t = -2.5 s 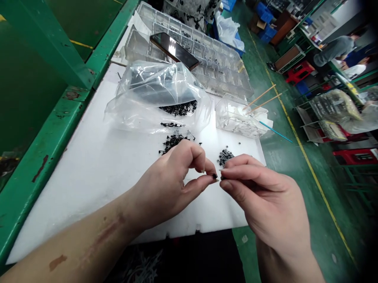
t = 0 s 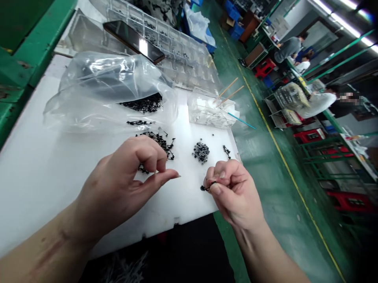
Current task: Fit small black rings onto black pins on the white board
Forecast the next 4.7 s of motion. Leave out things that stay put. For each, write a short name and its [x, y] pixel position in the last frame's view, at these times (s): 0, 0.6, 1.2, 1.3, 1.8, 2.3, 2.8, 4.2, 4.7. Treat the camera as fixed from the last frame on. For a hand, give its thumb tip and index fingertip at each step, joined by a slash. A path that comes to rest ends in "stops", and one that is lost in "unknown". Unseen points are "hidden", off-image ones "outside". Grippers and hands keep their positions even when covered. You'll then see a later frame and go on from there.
black pin: [207, 187] [205, 195] [201, 202] [202, 203] [230, 165] [235, 148] hidden hidden hidden
small black ring: hidden [208, 194] [204, 202] [203, 202] hidden hidden hidden hidden hidden
left hand: [171, 170]/[151, 175] [198, 193]/[196, 196] [197, 197]/[195, 201] [196, 196]/[195, 202] [182, 177]/[185, 170] [184, 172]/[185, 169] [170, 164]/[178, 170] [147, 164]/[152, 175] [155, 165]/[159, 173]
right hand: [210, 189]/[224, 183] [200, 200]/[216, 190] [197, 205]/[213, 209] [198, 206]/[213, 209] [236, 163]/[240, 156] [234, 146]/[232, 148] [211, 136]/[211, 138] [197, 176]/[202, 187] [197, 176]/[202, 188]

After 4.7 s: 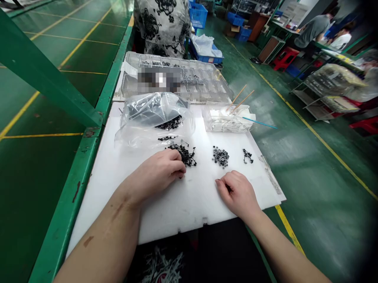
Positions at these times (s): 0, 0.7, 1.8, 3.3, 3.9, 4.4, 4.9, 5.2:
blue-handled brush: [255, 121] [255, 121] [255, 121] [253, 111] [263, 107] [248, 142] [235, 150] [233, 150]
black pin: hidden [185, 152] [195, 161] [192, 161] [192, 159] [193, 156] [194, 157] [195, 158]
left hand: [180, 170]/[184, 177] [184, 154]/[189, 149] [195, 164]/[194, 167] [191, 161]/[189, 166] [192, 161]/[191, 165] [191, 159]/[191, 161] [193, 161]/[193, 162] [193, 162]/[193, 163]
right hand: [218, 180]/[224, 191] [217, 169]/[217, 170] [233, 148]/[235, 135] [269, 108]/[269, 111] [283, 105]/[283, 107] [293, 138]/[288, 137] [288, 140]/[280, 142] [287, 140]/[276, 143]

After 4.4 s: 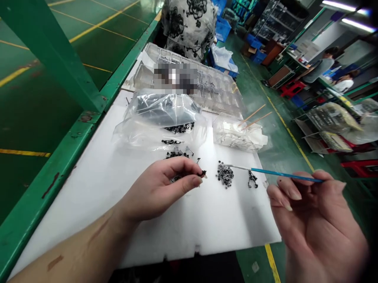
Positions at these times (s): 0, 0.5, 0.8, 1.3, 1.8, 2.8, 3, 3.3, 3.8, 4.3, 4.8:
blue-handled brush: [276, 174] [269, 180] [268, 180] [265, 178] [266, 179] [268, 144] stops
black pin: [203, 173] [205, 175] [206, 178] [206, 178] [206, 179] [197, 180] [197, 179] [199, 178] [199, 179] [200, 180] [207, 181]
small black ring: hidden hidden hidden hidden hidden hidden hidden hidden hidden [231, 183] [239, 190]
left hand: [201, 177]/[199, 179] [203, 180]/[203, 182] [204, 182]/[203, 183] [203, 182]/[203, 183] [204, 183]/[203, 185] [194, 179]/[191, 183] [194, 179]/[191, 183] [196, 179]/[195, 182] [199, 180]/[196, 181] [199, 181]/[199, 181] [203, 184]/[203, 185]
right hand: [327, 180]/[317, 175] [325, 182]/[309, 179] [320, 180]/[304, 179] [319, 179]/[302, 178] [319, 181]/[304, 178] [287, 147]/[282, 149] [285, 148]/[278, 151] [292, 157]/[287, 163] [234, 185]/[230, 183] [233, 187]/[228, 185] [236, 190]/[238, 193]

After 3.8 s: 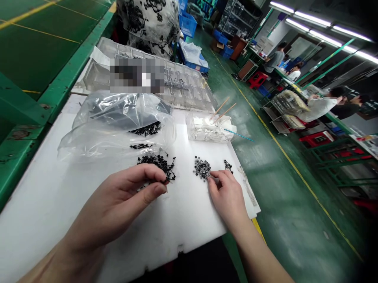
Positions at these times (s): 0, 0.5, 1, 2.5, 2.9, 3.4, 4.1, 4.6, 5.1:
black pin: [167, 182] [167, 182] [172, 182] [176, 185] [176, 188] [174, 191] [174, 192] [171, 194] [174, 199]
small black ring: hidden [208, 176] [211, 182] [180, 186] [178, 189] [176, 190] [178, 191] [174, 195] [177, 198]
left hand: [165, 182]/[164, 184] [166, 183]/[166, 184] [169, 186]/[168, 188] [173, 192]/[174, 192] [175, 192]/[175, 192] [170, 189]/[175, 196] [166, 188]/[176, 196] [159, 184]/[172, 195] [166, 191]/[175, 202]
right hand: [210, 177]/[208, 176] [210, 179]/[206, 178] [208, 183]/[211, 185] [179, 195]/[178, 186] [177, 195]/[174, 185] [174, 195]/[169, 189] [177, 197]/[173, 190] [174, 200]/[169, 193] [175, 207]/[172, 194]

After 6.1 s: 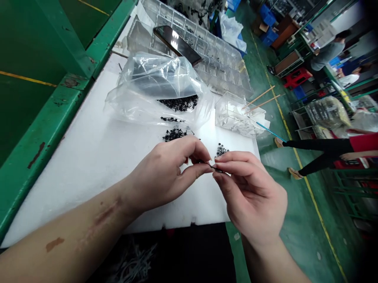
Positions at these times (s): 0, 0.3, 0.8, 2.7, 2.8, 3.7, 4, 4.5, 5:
blue-handled brush: [269, 130] [269, 130] [269, 130] hidden [268, 130] [282, 117] [293, 115] [272, 151] [260, 157]
black pin: [214, 168] [211, 186] [212, 182] [199, 150] [200, 149] [197, 152] [200, 152] [205, 152] [207, 152]
small black ring: [218, 171] [222, 186] hidden hidden hidden hidden hidden hidden hidden
left hand: [206, 165]/[209, 167] [210, 172]/[215, 178] [216, 178]/[218, 182] [200, 152]/[195, 158] [202, 152]/[195, 158] [199, 153]/[189, 160] [202, 153]/[191, 160] [205, 157]/[203, 159] [206, 158]/[203, 162]
right hand: [214, 176]/[216, 170] [220, 185]/[225, 186] [213, 180]/[209, 167] unknown

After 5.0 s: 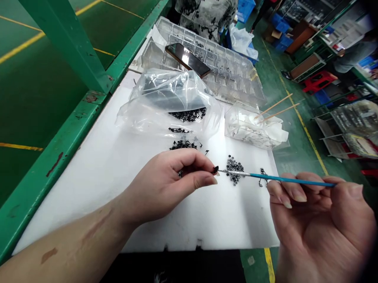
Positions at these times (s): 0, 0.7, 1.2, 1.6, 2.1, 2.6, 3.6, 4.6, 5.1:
blue-handled brush: [280, 179] [277, 177] [280, 178] [334, 153] [287, 137] [286, 140] stops
black pin: [215, 169] [216, 170] [216, 170] [210, 171] [205, 169] [204, 168] [217, 175] [222, 183] [218, 190]
small black ring: hidden hidden hidden hidden hidden hidden [244, 183] [226, 184] [223, 192]
left hand: [214, 176]/[210, 180] [216, 177]/[211, 182] [216, 177]/[211, 181] [212, 175]/[207, 181] [210, 172]/[197, 177] [203, 175]/[196, 175] [215, 180]/[213, 185] [217, 184]/[220, 192] [217, 187]/[210, 191]
right hand: [343, 186]/[324, 188] [338, 183]/[322, 186] [339, 185]/[324, 188] outside/[364, 171] [306, 145]/[300, 151] [313, 165]/[306, 171] [243, 184]/[243, 183] [220, 189]/[224, 178] [217, 194]/[221, 192]

